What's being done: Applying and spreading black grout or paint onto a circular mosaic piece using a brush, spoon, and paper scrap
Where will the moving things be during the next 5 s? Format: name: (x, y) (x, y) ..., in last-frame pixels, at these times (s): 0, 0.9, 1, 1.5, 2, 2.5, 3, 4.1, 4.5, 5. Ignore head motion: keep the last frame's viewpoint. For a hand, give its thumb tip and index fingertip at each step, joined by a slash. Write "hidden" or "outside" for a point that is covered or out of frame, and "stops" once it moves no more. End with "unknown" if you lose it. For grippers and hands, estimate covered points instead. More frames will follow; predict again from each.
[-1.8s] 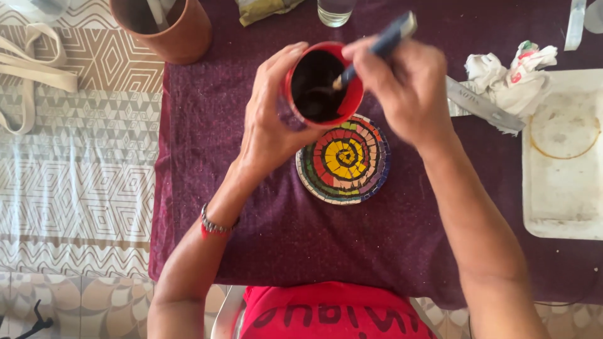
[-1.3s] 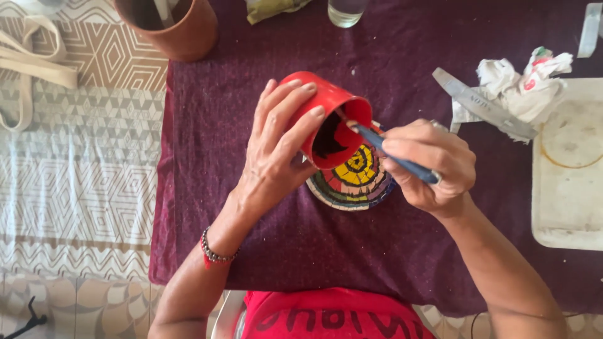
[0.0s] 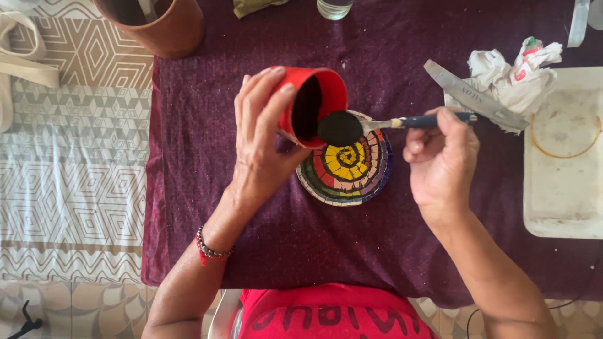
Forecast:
red plastic cup of black grout: (309, 106) (265, 78) stops
blue-handled spoon: (398, 123) (410, 141) (413, 139) (414, 140) (415, 142) (417, 146) (423, 158) (415, 192) (412, 198) (413, 186)
left hand: (320, 132)/(290, 89) (290, 137)/(263, 133) (295, 148)/(302, 142) (304, 125)/(307, 114) stops
right hand: (442, 112)/(429, 122) (468, 119)/(440, 127) (474, 120)/(443, 125) (476, 126)/(448, 131) (480, 128)/(450, 133) (482, 138)/(455, 140) (499, 162)/(472, 154) (470, 234)/(465, 208) (454, 244)/(455, 216) (475, 211)/(446, 203)

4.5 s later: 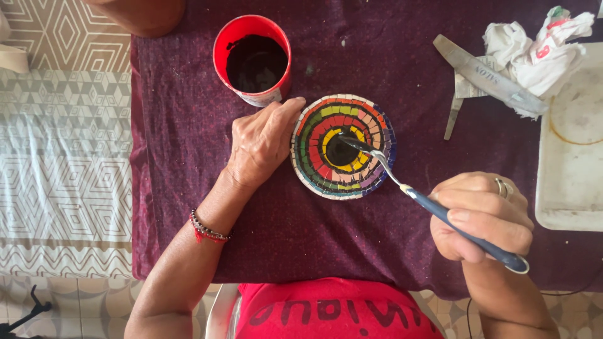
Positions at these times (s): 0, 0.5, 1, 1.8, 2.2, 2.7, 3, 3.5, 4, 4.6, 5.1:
blue-handled spoon: (417, 197) (419, 182) (395, 65) (288, 59) stops
cut piece of plastic card: (465, 89) (465, 89) hidden hidden (471, 56) (420, 62) (364, 120) (345, 146) (344, 162) (349, 182) (358, 170)
wide gray nail file: (489, 76) (489, 76) (489, 76) (489, 76) (497, 43) (459, 35) (469, 80) stops
left hand: (298, 114)/(300, 101) (297, 114)/(300, 102) (253, 111)/(244, 98) (249, 90)/(222, 68) (255, 97)/(228, 79) (251, 102)/(229, 87) (252, 104)/(229, 81) (204, 86)/(173, 61) (211, 89)/(182, 64) (220, 94)/(195, 68) (231, 101)/(210, 87)
right hand: (464, 251)/(465, 217) (489, 213)/(454, 201) (476, 41)/(445, 50) (460, 94)/(433, 72) (483, 51)/(480, 58) (441, 57)/(441, 56) (382, 118)/(378, 112) (357, 142)/(353, 147) (359, 163)/(353, 168) (361, 189)/(357, 190) (382, 172)/(373, 165)

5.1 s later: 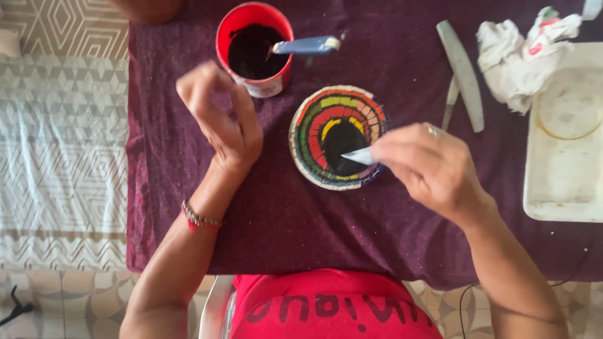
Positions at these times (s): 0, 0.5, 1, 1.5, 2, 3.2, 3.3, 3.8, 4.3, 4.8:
cut piece of plastic card: (359, 156) (368, 158) (346, 135) (335, 111) (344, 96) (348, 109) (344, 98) (345, 84) (361, 83) (377, 88)
left hand: (234, 87)/(215, 70) (260, 108)/(254, 113) (258, 108)/(255, 112) (261, 108)/(258, 110) (262, 110)/(260, 110) stops
right hand: (382, 159)/(374, 152) (372, 155)/(368, 143) (347, 134)/(342, 119) (335, 108)/(333, 92) (346, 93)/(348, 80) (350, 106)/(349, 93) (345, 94)/(346, 82) (348, 78)/(351, 69) (363, 75)/(370, 67) (386, 85)/(394, 78)

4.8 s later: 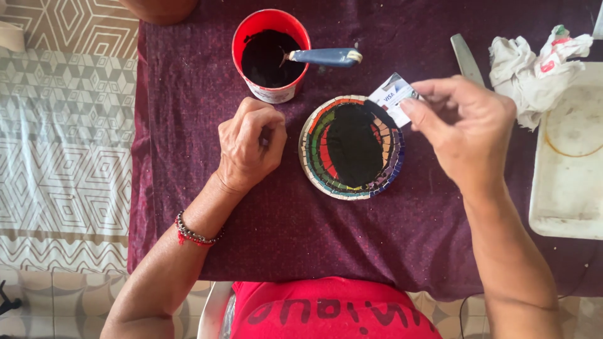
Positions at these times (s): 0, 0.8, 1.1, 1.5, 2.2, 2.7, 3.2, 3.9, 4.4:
cut piece of plastic card: (394, 100) (343, 124) (337, 129) (330, 143) (332, 131) (332, 135) (334, 138) (346, 122) (320, 155)
right hand: (403, 98)/(412, 90) (345, 141)/(343, 142) (337, 149)/(336, 145) (337, 161)/(328, 158) (332, 150)/(333, 150) (346, 154)/(341, 148) (337, 158)/(333, 159) (352, 139)/(349, 136) (336, 178)/(324, 174)

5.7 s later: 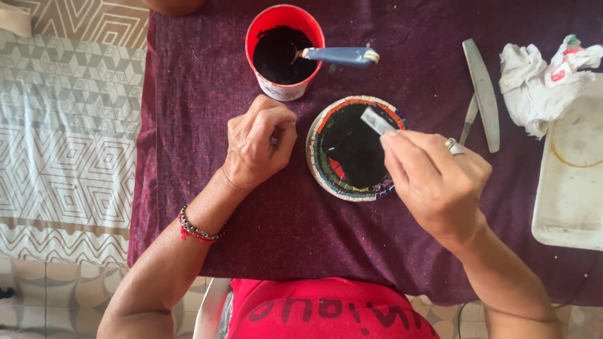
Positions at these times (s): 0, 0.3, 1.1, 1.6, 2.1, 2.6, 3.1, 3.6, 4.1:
cut piece of plastic card: (378, 122) (350, 157) (389, 173) (344, 152) (371, 165) (346, 160) (359, 108) (339, 153) (342, 187)
right hand: (385, 141)/(387, 136) (349, 184)/(348, 177) (402, 167)/(393, 159) (347, 144)/(341, 132) (379, 154)/(371, 149) (348, 152)/(344, 141) (369, 107)/(381, 105) (353, 170)/(344, 167) (359, 205)/(348, 199)

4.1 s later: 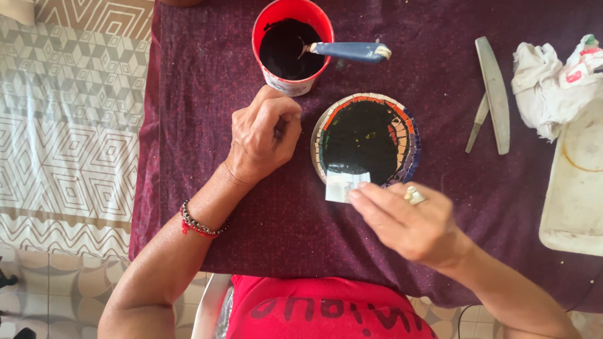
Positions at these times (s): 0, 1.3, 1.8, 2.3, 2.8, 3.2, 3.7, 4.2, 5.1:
cut piece of plastic card: (346, 186) (391, 189) (375, 186) (404, 179) (350, 145) (370, 182) (382, 170) (344, 146) (348, 124)
right hand: (363, 206)/(352, 199) (409, 186)/(405, 188) (406, 188)/(386, 186) (433, 184)/(419, 181) (371, 146)/(363, 149) (397, 190)/(383, 184) (403, 166)/(394, 156) (349, 138)/(344, 124) (353, 115)/(355, 99)

